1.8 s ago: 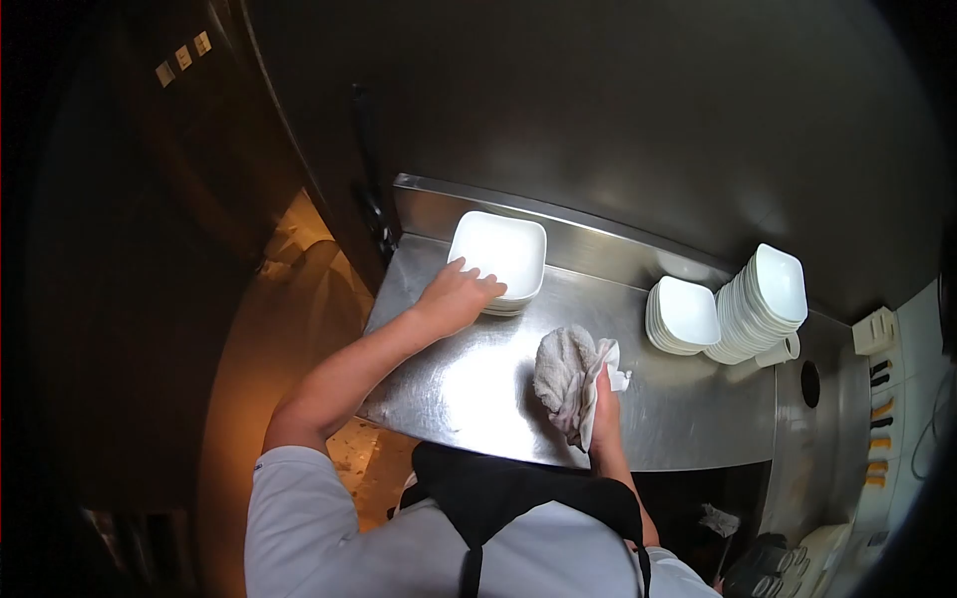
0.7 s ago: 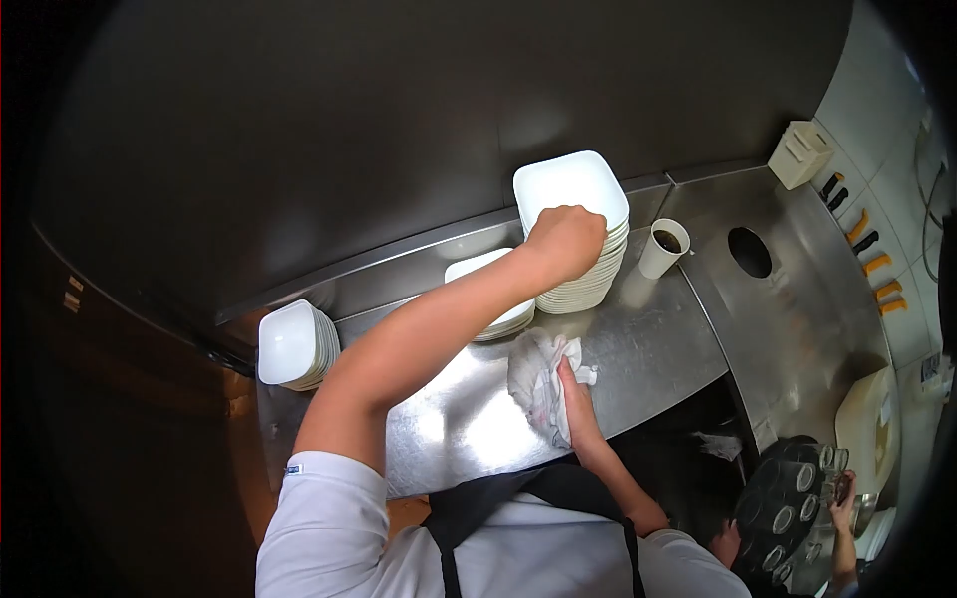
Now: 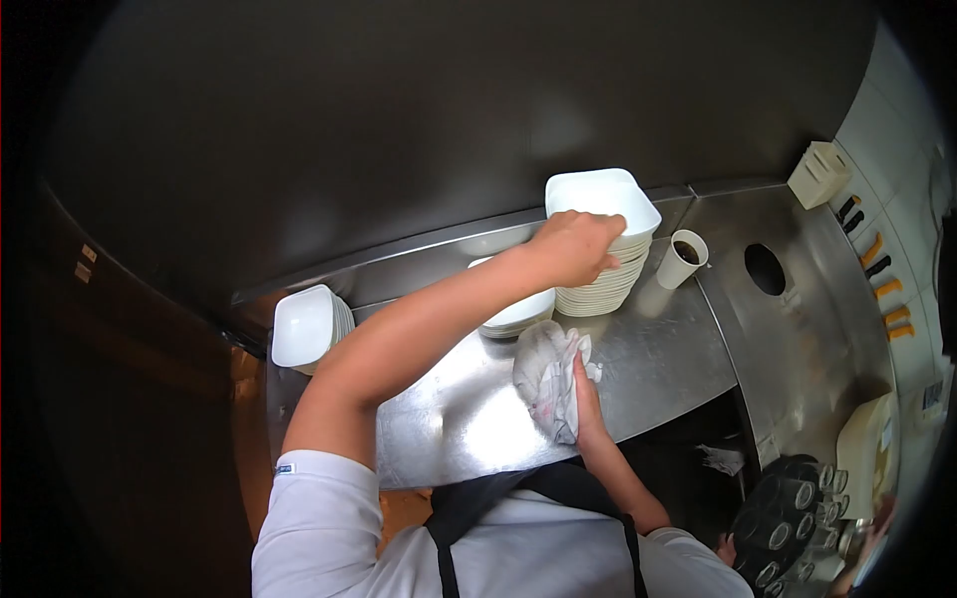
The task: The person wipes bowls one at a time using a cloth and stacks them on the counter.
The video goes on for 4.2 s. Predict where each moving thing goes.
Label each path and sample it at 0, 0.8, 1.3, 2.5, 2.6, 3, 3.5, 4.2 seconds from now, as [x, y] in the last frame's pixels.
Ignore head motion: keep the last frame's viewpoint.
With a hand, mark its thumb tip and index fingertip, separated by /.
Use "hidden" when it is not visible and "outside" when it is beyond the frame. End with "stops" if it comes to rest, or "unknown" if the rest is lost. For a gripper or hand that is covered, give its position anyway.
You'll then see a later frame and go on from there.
white cloth: [549, 378] [491, 342] [349, 381] [431, 382] [433, 437] [462, 408] [436, 372] [399, 403]
white square bowl: [601, 205] [418, 321] [379, 385] [417, 417] [402, 426] [386, 427] [391, 432] [369, 405]
left hand: [616, 251]/[611, 236] [429, 364]/[422, 319] [405, 412]/[400, 387] [435, 469]/[432, 452] [429, 468]/[420, 450] [412, 467]/[407, 455] [414, 483]/[409, 470] [397, 450]/[396, 444]
right hand: [579, 351]/[549, 356] [469, 389]/[481, 352] [353, 408]/[361, 363] [464, 421]/[463, 407] [462, 426]/[462, 412] [452, 444]/[465, 427] [459, 441]/[444, 415] [385, 429]/[385, 407]

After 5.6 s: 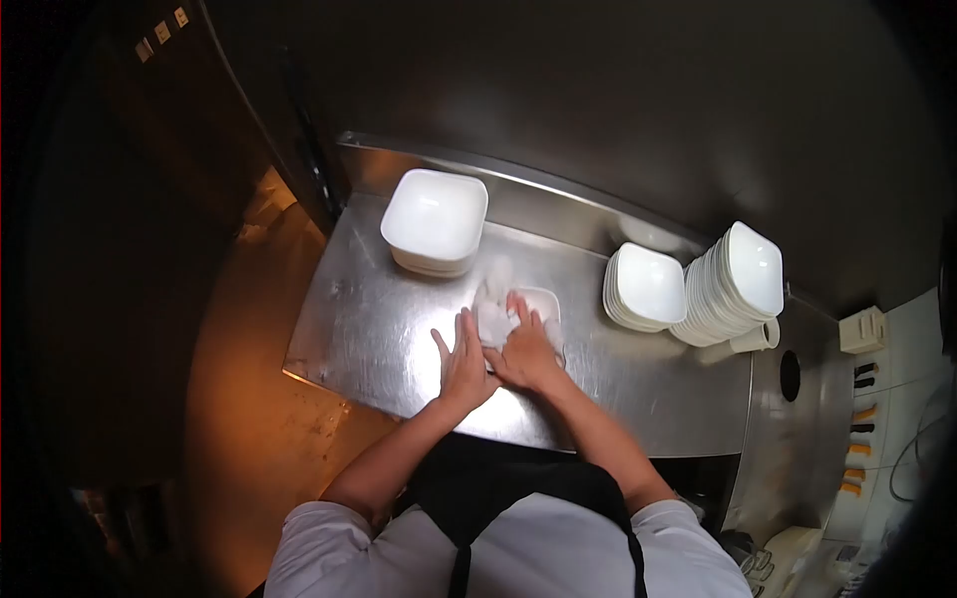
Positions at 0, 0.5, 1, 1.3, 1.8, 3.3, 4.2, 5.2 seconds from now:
white cloth: [496, 303] [501, 291] [579, 314] [616, 350] [525, 392] [602, 376] [626, 380] [599, 196]
white square bowl: [531, 318] [513, 323] [512, 335] [527, 319] [553, 273] [435, 209] stops
white square bowl: [755, 269] [755, 269] [755, 269] [755, 269] [755, 269] [752, 268] [785, 245] [602, 271]
left hand: [508, 373]/[465, 313] [501, 375]/[466, 304] [510, 386]/[511, 331] [534, 369]/[538, 353] [547, 334]/[565, 316] [762, 315]/[756, 304] [801, 240]/[800, 242] [597, 354]/[627, 328]
right hand: [486, 345]/[497, 312] [487, 329]/[492, 299] [638, 308]/[594, 287] [638, 359]/[630, 333] [582, 312]/[548, 300] [641, 346]/[614, 335] [669, 381]/[644, 356] [649, 273]/[616, 258]

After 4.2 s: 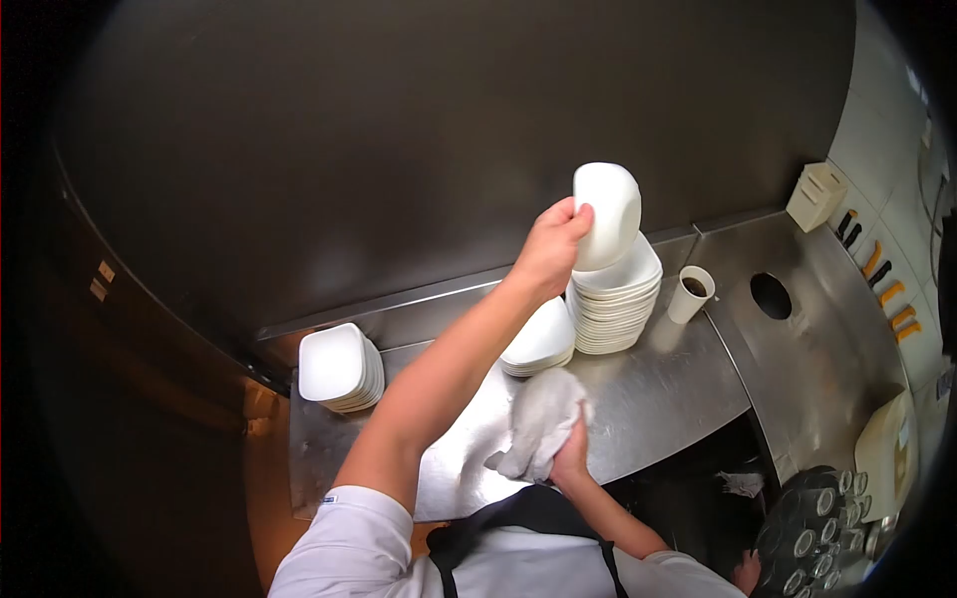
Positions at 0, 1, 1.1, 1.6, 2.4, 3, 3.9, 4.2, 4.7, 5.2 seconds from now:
white cloth: [541, 423] [410, 299] [456, 443] [446, 365] [399, 412] [390, 418] [388, 423] [421, 386] [443, 372] [435, 425]
white square bowl: [606, 215] [413, 361] [416, 357] [423, 417] [415, 413] [408, 433] [422, 417] [412, 426] [436, 415] [320, 360]
left hand: [589, 207]/[601, 206] [438, 423]/[440, 395] [441, 415]/[448, 386] [445, 455]/[450, 439] [425, 454]/[371, 436] [436, 462]/[373, 435] [428, 459]/[382, 433] [441, 461]/[390, 428] [465, 446]/[461, 422] [342, 398]/[344, 380]
right hand: [580, 404]/[554, 393] [477, 334]/[448, 337] [478, 355]/[452, 355] [439, 364]/[450, 353] [389, 454]/[396, 429] [395, 412]/[405, 377] [394, 456]/[398, 422] [427, 384]/[428, 381] [459, 386]/[454, 372] [442, 393]/[421, 396]

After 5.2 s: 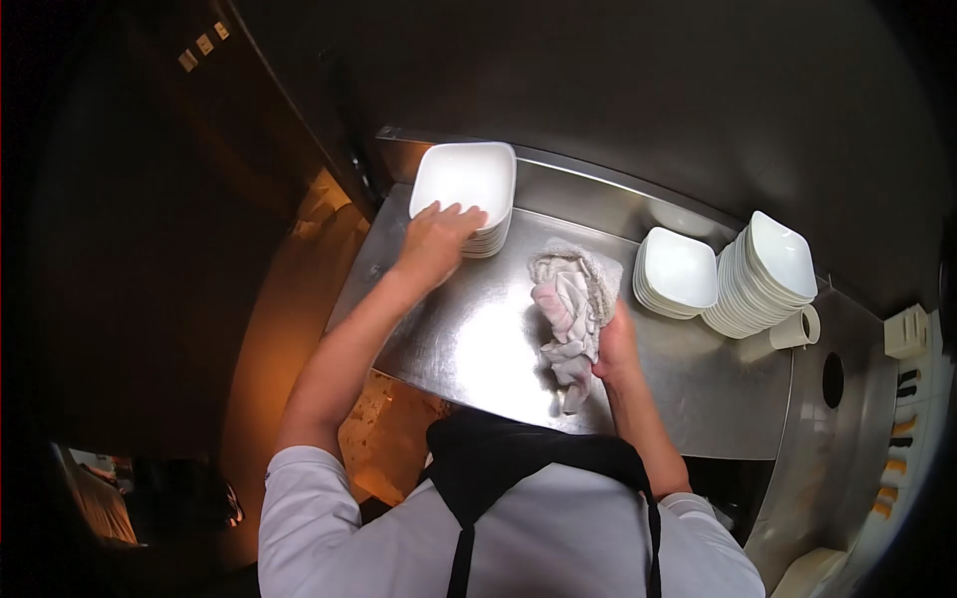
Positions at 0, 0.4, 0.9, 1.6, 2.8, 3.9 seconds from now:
white cloth: [573, 314] [611, 342] [616, 366] [633, 361] [537, 383] [505, 301]
white square bowl: [782, 257] [782, 257] [781, 253] [809, 220] [579, 272] [523, 316]
left hand: [469, 235]/[483, 217] [536, 236]/[542, 185] [781, 295]/[770, 280] [822, 231]/[819, 233] [560, 335]/[593, 313] [515, 354]/[481, 287]
right hand: [602, 284]/[572, 276] [640, 318]/[608, 309] [643, 332]/[612, 327] [662, 343]/[632, 332] [601, 307]/[577, 294] [515, 278]/[495, 290]

